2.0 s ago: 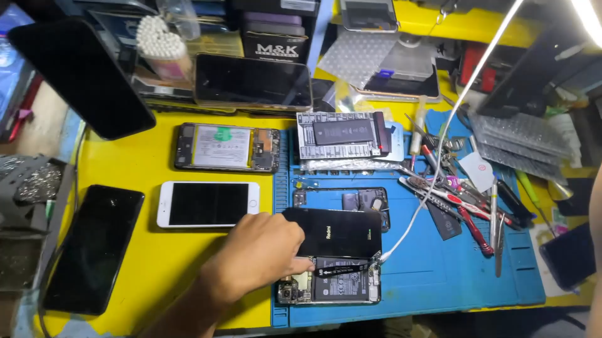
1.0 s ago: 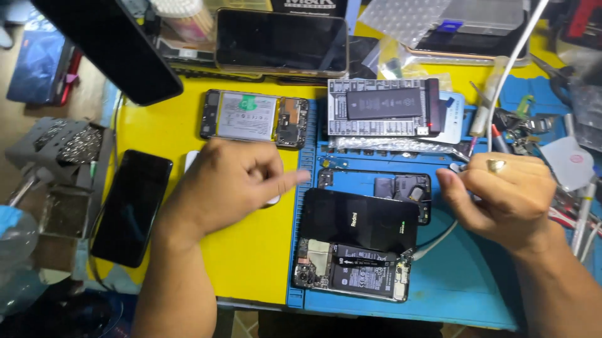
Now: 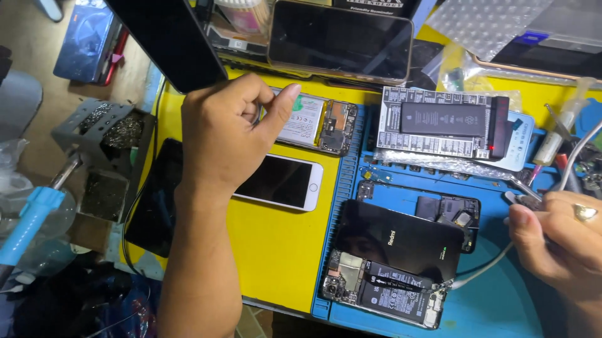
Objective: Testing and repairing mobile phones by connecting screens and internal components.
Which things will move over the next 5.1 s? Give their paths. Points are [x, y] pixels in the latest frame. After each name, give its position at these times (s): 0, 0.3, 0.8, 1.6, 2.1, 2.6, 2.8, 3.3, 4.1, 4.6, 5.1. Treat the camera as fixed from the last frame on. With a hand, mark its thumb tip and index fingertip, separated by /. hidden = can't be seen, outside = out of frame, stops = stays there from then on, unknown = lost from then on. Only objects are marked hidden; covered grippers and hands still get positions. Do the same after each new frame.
small blue circuit board: [376, 176] [376, 176] [376, 176] [382, 177] [380, 178] [384, 171] [378, 166] [369, 161] [375, 175] stops
white charging cable: [567, 169] [567, 169] [567, 169] [567, 169] [567, 169] [567, 169] [567, 169] [567, 169] [562, 201] [593, 205] outside
opened Redmi phone with loose screen: [391, 263] [391, 263] [391, 263] [391, 263] [391, 263] [391, 263] [391, 263] [391, 263] [391, 263] [399, 274] [407, 272]
left hand: [296, 92]/[266, 119] [319, 108]/[287, 126] [335, 116]/[301, 134] [371, 175]/[363, 164] [366, 179]/[369, 167] [366, 168]/[364, 169] [371, 170]/[374, 159] [360, 166]/[366, 154] [339, 322]/[340, 273] [349, 311]/[341, 273] [361, 313]/[350, 256]
right hand: [517, 211]/[525, 222] [512, 206]/[536, 237] [521, 199]/[532, 224] [512, 197]/[538, 233] [513, 198]/[536, 232] [519, 195]/[537, 229] [525, 194]/[557, 238] [538, 192]/[589, 242] [481, 296]/[473, 287] [493, 303]/[493, 302] [512, 313]/[504, 310]

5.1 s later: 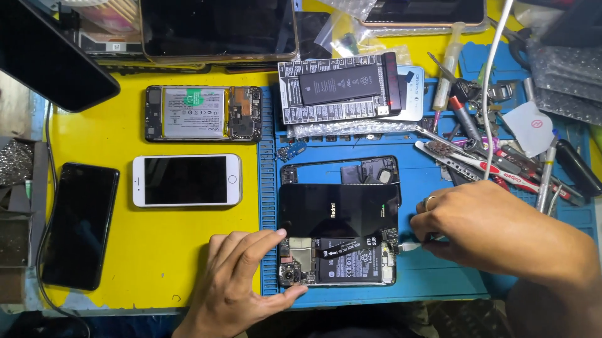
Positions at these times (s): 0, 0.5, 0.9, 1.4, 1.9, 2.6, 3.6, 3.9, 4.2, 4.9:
white charging cable: [488, 131] [503, 138] [489, 139] [510, 140] [493, 139] [465, 165] stops
opened Redmi phone with loose screen: [338, 235] [348, 235] [351, 233] [352, 228] stops
left hand: [307, 285]/[279, 233] [319, 284]/[291, 229] [320, 286]/[294, 234] [326, 278]/[298, 229] [324, 286]/[297, 228] [293, 125]/[289, 127] [327, 278]/[324, 261] [327, 271]/[324, 262] [326, 268]/[325, 262] [321, 265]/[324, 262]
right hand: [440, 247]/[434, 247] [433, 259]/[437, 239] [451, 222]/[421, 234] [432, 248]/[438, 246] [438, 254]/[440, 239] [411, 175]/[445, 186] [356, 298]/[345, 283] [354, 293]/[345, 279] stops

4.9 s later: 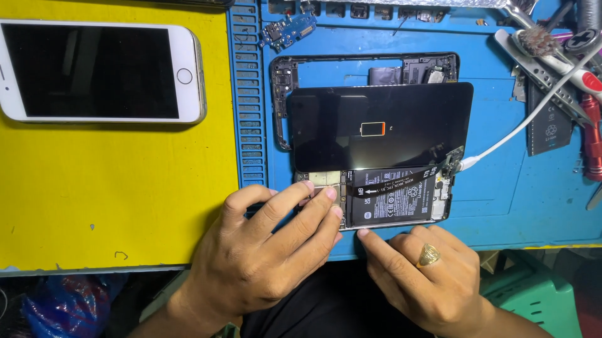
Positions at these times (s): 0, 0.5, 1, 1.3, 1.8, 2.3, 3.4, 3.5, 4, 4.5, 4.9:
left hand: [335, 219]/[339, 215] [337, 224]/[339, 216] [344, 229]/[341, 219] [347, 229]/[342, 221] [351, 228]/[342, 221] stops

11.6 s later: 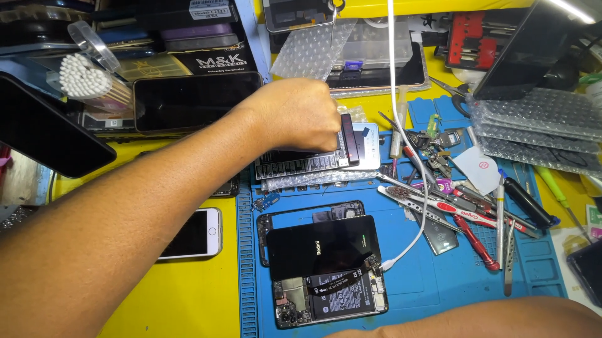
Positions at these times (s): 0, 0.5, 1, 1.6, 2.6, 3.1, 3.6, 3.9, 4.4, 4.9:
white iPhone: [190, 234] [190, 234] [181, 237] [193, 251] [170, 256] [163, 260] [165, 263] [156, 266] [126, 273] [112, 280]
black iPhone battery: [301, 150] [301, 150] [301, 150] [296, 149] [290, 143] [226, 328] [230, 313] [225, 313] [211, 313] [158, 284]
left hand: [324, 117]/[306, 135] [277, 116]/[280, 125] [182, 276]/[191, 207] [182, 285]/[218, 240] [194, 310]/[162, 224] [186, 313]/[152, 227] [187, 314]/[152, 225] [173, 314]/[143, 223] [113, 318]/[117, 220] [82, 323]/[108, 217]

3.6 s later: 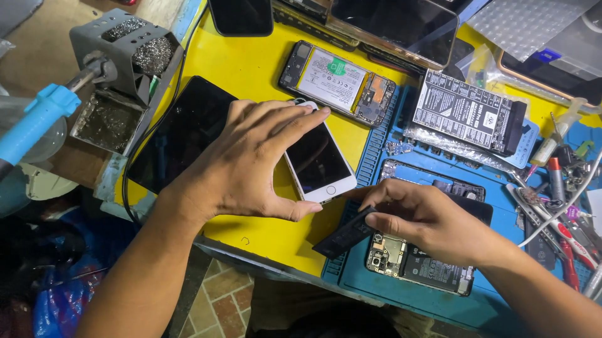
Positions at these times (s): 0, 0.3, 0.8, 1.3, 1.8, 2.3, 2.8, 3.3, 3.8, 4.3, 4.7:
white iPhone: [315, 157] [313, 154] [309, 144] [303, 143] [299, 139] [306, 144] [305, 144] [307, 143] [310, 145] [317, 150] [324, 146]
black iPhone battery: [350, 233] [349, 231] [352, 223] [322, 172] [313, 168] [309, 184] hidden hidden hidden hidden hidden
left hand: [312, 215]/[325, 113] [310, 208]/[321, 106] [299, 180]/[311, 88] [291, 168]/[309, 79] [294, 171]/[306, 84] [296, 179]/[308, 90] [304, 182]/[308, 92] [304, 183]/[309, 92] [303, 190]/[310, 92] [313, 206]/[315, 105] [315, 166]/[308, 106]
right hand: [371, 221]/[361, 218] [372, 216]/[361, 216] [374, 226]/[362, 217] [331, 193]/[323, 190] [312, 186]/[298, 177] [345, 207]/[337, 191] [327, 187]/[320, 184] [329, 196]/[320, 184] [318, 211]/[329, 196] [328, 207]/[330, 180] [331, 196]/[335, 158]

